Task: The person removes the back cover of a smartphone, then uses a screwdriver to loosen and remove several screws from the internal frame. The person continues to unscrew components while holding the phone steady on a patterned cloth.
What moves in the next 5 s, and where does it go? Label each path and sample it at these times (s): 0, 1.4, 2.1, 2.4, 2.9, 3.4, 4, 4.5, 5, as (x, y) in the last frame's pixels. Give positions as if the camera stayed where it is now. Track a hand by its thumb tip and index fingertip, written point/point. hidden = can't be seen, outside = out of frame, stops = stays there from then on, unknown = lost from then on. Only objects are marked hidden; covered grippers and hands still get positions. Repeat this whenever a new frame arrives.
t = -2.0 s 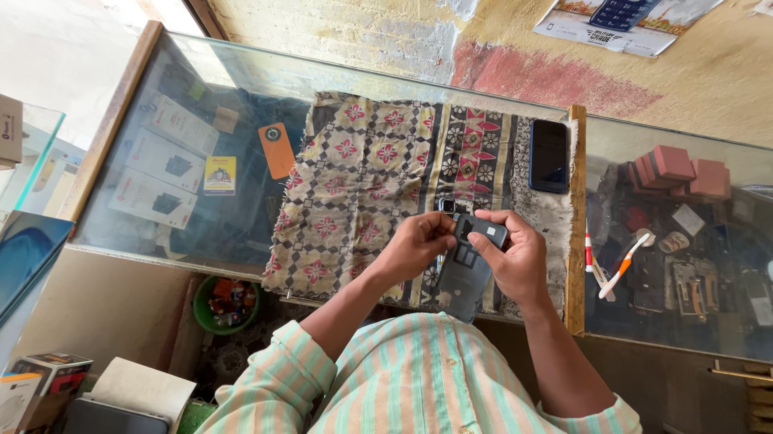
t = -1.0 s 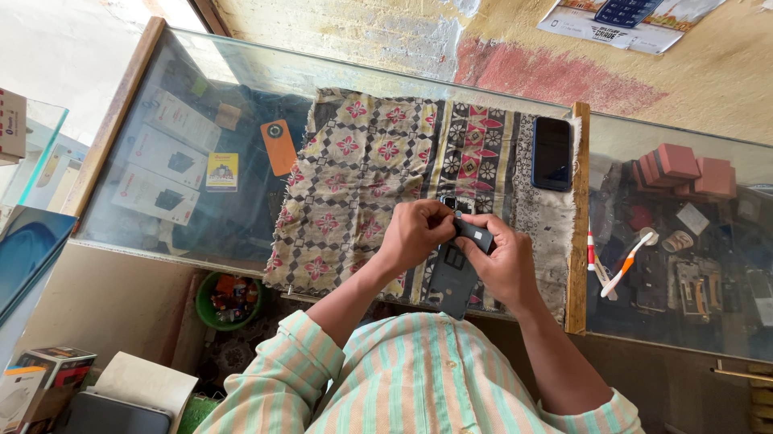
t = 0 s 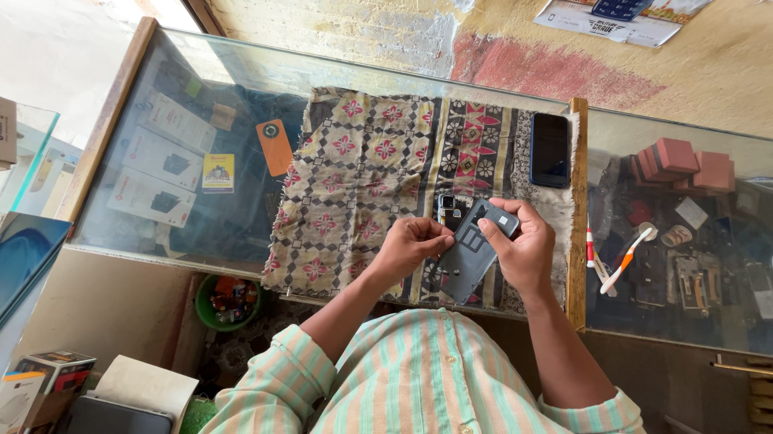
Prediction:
dark grey phone back cover: (476, 250) (472, 249) (475, 247) (470, 249) (498, 230) (490, 234) (505, 224) (510, 230) (506, 231)
left hand: (450, 236)/(453, 239) (453, 240)/(444, 239) (459, 228)/(456, 239) (458, 221)/(448, 234) (452, 227)/(459, 229) (447, 235)/(444, 232) (464, 229)/(465, 233) (448, 224)/(446, 222) (466, 242)/(465, 234)
right hand: (482, 220)/(490, 203) (467, 236)/(481, 205) (469, 232)/(481, 200) (465, 233)/(477, 202) (499, 213)/(519, 184) (494, 218)/(513, 191) (477, 235)/(482, 230) (484, 239)/(485, 237) (479, 242)/(484, 243)

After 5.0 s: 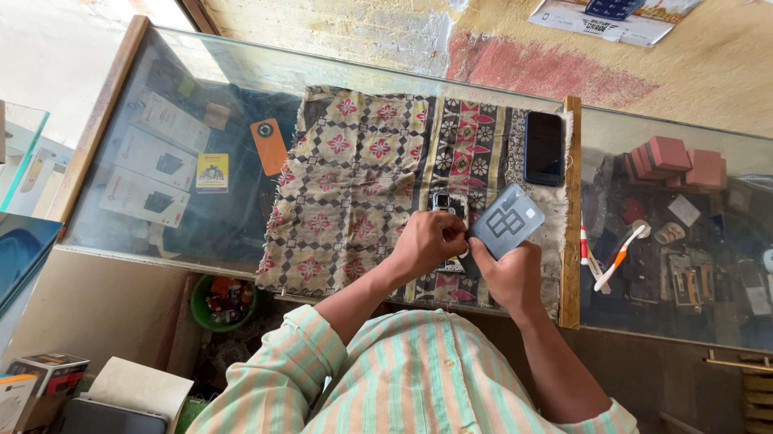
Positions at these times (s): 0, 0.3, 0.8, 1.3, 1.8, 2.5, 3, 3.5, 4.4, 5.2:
dark grey phone back cover: (500, 229) (505, 230) (504, 228) (505, 229) (510, 232) (514, 230) (500, 221) (473, 190) (471, 191) (464, 196)
left hand: (461, 240)/(459, 233) (454, 226)/(449, 224) (463, 234)/(464, 234) (463, 231)/(463, 236) (456, 235)/(463, 234) (451, 221)/(448, 235) (465, 254)/(460, 248) (454, 236)/(444, 238) stops

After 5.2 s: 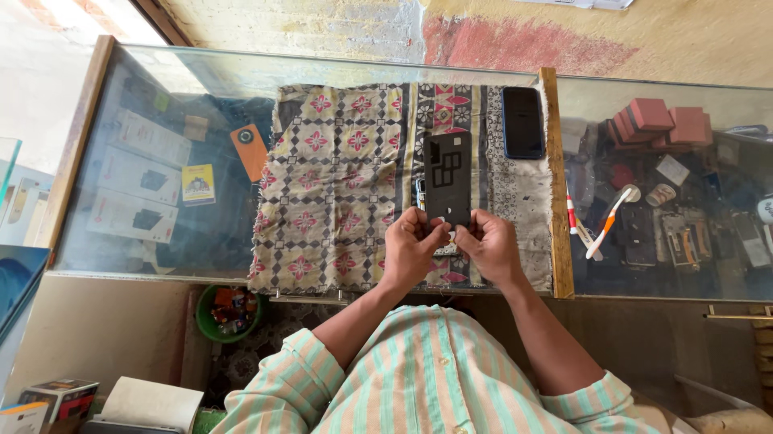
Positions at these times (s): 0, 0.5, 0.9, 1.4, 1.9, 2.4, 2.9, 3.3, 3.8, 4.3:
dark grey phone back cover: (448, 180) (438, 177) (413, 209) (406, 224) (407, 228) (404, 224) (407, 224) (418, 226) (410, 211) (412, 208)
left hand: (444, 225)/(431, 228) (443, 220)/(432, 225) (452, 229)/(454, 229) (442, 224)/(446, 230) (440, 225)/(447, 228) (437, 223)/(438, 225) (446, 229)/(443, 230) (453, 232)/(453, 233) (449, 227)/(449, 226) (449, 224)/(447, 224)
right hand: (454, 228)/(457, 233) (470, 224)/(461, 223) (461, 214)/(454, 221) (454, 209)/(447, 228) (450, 215)/(446, 222) (448, 223)/(444, 220) (468, 200)/(452, 210) (468, 204)/(459, 220) (457, 218)/(456, 225) (472, 210)/(457, 222)

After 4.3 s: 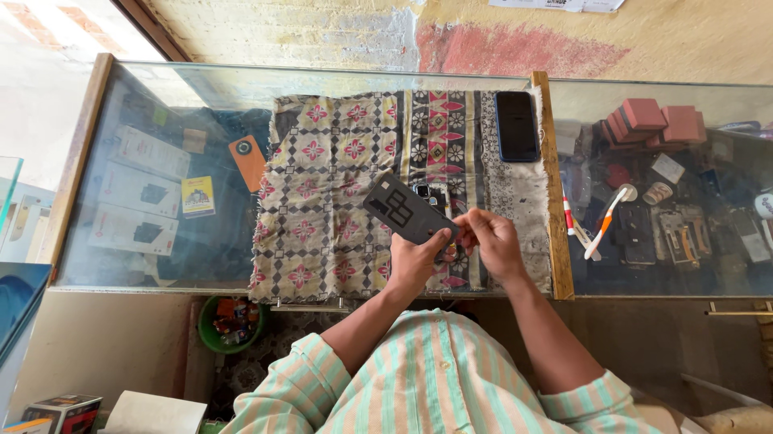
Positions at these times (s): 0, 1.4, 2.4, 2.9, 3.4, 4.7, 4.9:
dark grey phone back cover: (411, 213) (446, 201) (442, 202) stops
left hand: (447, 229)/(445, 228) (466, 236)/(462, 244) (465, 237)/(461, 248) (463, 238)/(461, 248) (464, 237)/(463, 246) (465, 244)/(460, 252) (460, 239)/(461, 243)
right hand: (470, 214)/(455, 226) (483, 212)/(468, 220) (467, 215)/(470, 230) (463, 218)/(461, 226) (464, 219)/(460, 225) (464, 203)/(458, 222) (474, 214)/(464, 220)

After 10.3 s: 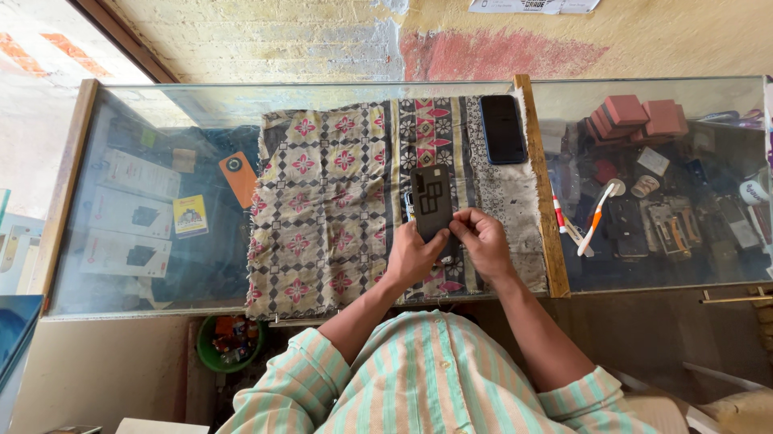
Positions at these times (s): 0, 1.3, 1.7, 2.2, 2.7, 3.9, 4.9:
dark grey phone back cover: (432, 207) (446, 224) (445, 222) (453, 220) (468, 218) (471, 215) (455, 202)
left hand: (447, 230)/(442, 237) (457, 247)/(452, 251) (457, 244)/(450, 249) (461, 244)/(454, 245) (467, 243)/(459, 244) (473, 237)/(466, 236) (465, 215)/(461, 222)
right hand: (451, 221)/(448, 222) (459, 207)/(458, 215) (476, 193)/(478, 206) (467, 216)/(464, 228) (490, 192)/(482, 198) (494, 196)/(486, 204) (476, 226)/(467, 224)

